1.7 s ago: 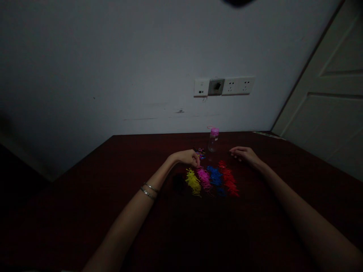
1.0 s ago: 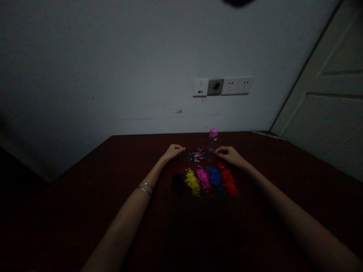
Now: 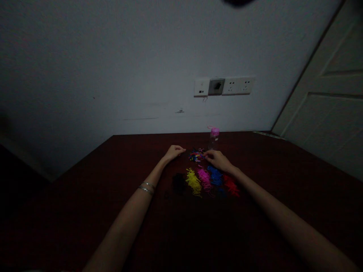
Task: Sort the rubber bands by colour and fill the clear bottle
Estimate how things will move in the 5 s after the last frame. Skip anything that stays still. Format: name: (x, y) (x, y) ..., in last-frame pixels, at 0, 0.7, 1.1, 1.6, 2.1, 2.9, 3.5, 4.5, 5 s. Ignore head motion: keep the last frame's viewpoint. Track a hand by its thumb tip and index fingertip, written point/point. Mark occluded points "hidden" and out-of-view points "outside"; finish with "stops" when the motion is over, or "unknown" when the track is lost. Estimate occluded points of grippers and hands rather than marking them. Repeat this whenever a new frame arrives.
blue rubber band: (204, 156) (211, 164) hidden hidden hidden hidden hidden hidden hidden
red rubber band: hidden hidden hidden hidden (197, 153) (216, 159) hidden hidden hidden
pink rubber band: hidden hidden hidden hidden hidden hidden hidden (203, 158) (203, 167)
left hand: (186, 150)/(184, 153) (187, 152)/(186, 154) (189, 159)/(187, 159) (188, 158)/(189, 159) (194, 154)/(194, 155) (215, 159)/(215, 159) (182, 147)/(183, 148) (183, 149)/(185, 150) (185, 151)/(186, 152)
right hand: (207, 158)/(203, 157) (218, 166)/(211, 165) (219, 159)/(215, 160) (233, 153)/(231, 152) (234, 152)/(231, 152) (232, 152)/(230, 153) (217, 156)/(215, 155) (206, 158)/(205, 160) (205, 167)/(204, 169)

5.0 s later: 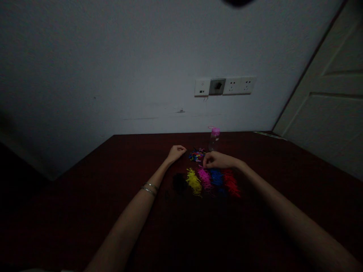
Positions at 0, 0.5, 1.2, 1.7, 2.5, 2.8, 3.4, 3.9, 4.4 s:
blue rubber band: hidden hidden (195, 155) (213, 167) hidden hidden hidden hidden hidden
left hand: (186, 151)/(187, 152) (189, 157)/(189, 157) (193, 154)/(194, 154) (211, 167)/(213, 167) (182, 146)/(182, 148) (182, 147)/(182, 148) (182, 148)/(183, 149) (187, 152)/(186, 153) (189, 156)/(189, 156)
right hand: (205, 167)/(204, 169) (215, 154)/(212, 154) (230, 151)/(228, 150) (230, 151)/(228, 150) (204, 159)/(202, 159) (201, 161)/(200, 161) (204, 158)/(203, 160) (208, 160)/(206, 161) (227, 150)/(227, 154)

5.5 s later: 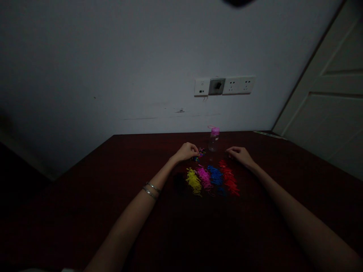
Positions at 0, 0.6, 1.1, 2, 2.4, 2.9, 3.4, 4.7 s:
pink rubber band: (200, 155) (207, 167) (199, 169) (199, 167) hidden hidden hidden hidden
left hand: (197, 154)/(198, 154) (205, 167)/(208, 168) (194, 171)/(197, 172) (197, 166)/(199, 167) (190, 158)/(192, 159) (189, 158)/(190, 159) (187, 158)/(188, 158) (185, 156)/(187, 157)
right hand: (227, 151)/(226, 153) (228, 151)/(226, 153) (227, 151)/(226, 153) (227, 151)/(226, 153) (219, 151)/(217, 153) (213, 164)/(207, 167) (212, 164)/(210, 169) (236, 151)/(233, 152)

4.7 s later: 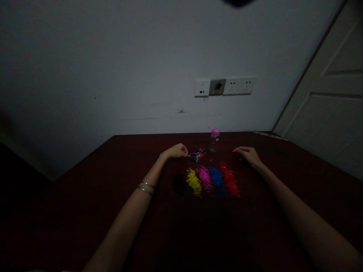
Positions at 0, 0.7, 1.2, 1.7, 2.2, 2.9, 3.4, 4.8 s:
yellow rubber band: (189, 156) (190, 153) (192, 155) (197, 155) (198, 153) (192, 172) hidden hidden
left hand: (186, 156)/(187, 157) (186, 153)/(186, 155) (190, 155)/(187, 156) (196, 155)/(195, 157) (195, 153)/(194, 156) (191, 174)/(189, 174) (186, 158)/(184, 159) (166, 147)/(168, 148)
right hand: (237, 152)/(233, 152) (237, 152)/(233, 153) (226, 152)/(223, 153) (199, 157)/(197, 156) (202, 154)/(199, 155) (207, 153)/(206, 154) (208, 155)/(206, 154) (207, 158)/(207, 160)

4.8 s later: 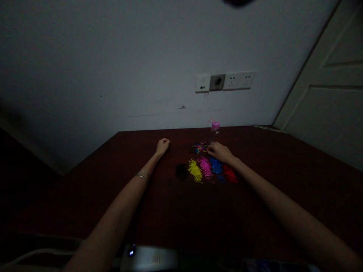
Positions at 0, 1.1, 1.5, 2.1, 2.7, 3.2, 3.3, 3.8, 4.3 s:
yellow rubber band: hidden (202, 150) (198, 159) hidden hidden hidden hidden hidden hidden
left hand: (169, 142)/(171, 143) (168, 142)/(170, 143) (167, 142)/(169, 143) (168, 142)/(170, 143) (175, 146)/(175, 147) (190, 154)/(190, 152) (189, 153)/(190, 152) (187, 152)/(188, 153) (185, 155)/(185, 156)
right hand: (208, 151)/(208, 153) (204, 152)/(203, 153) (202, 159)/(200, 161) (210, 145)/(210, 149) (222, 142)/(222, 147) stops

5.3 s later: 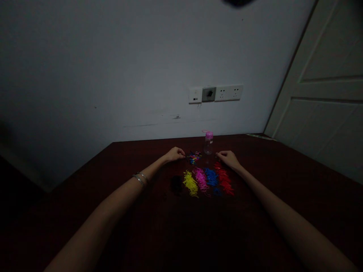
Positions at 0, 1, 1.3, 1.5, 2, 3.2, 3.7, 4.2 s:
black rubber band: hidden hidden hidden hidden (187, 159) (183, 160) (181, 170) hidden
left hand: (185, 158)/(185, 157) (186, 159)/(186, 158) (185, 160)/(186, 159) (186, 160)/(187, 158) (186, 160)/(188, 159) (181, 160)/(183, 162) (181, 169)/(181, 170) (187, 157)/(186, 158)

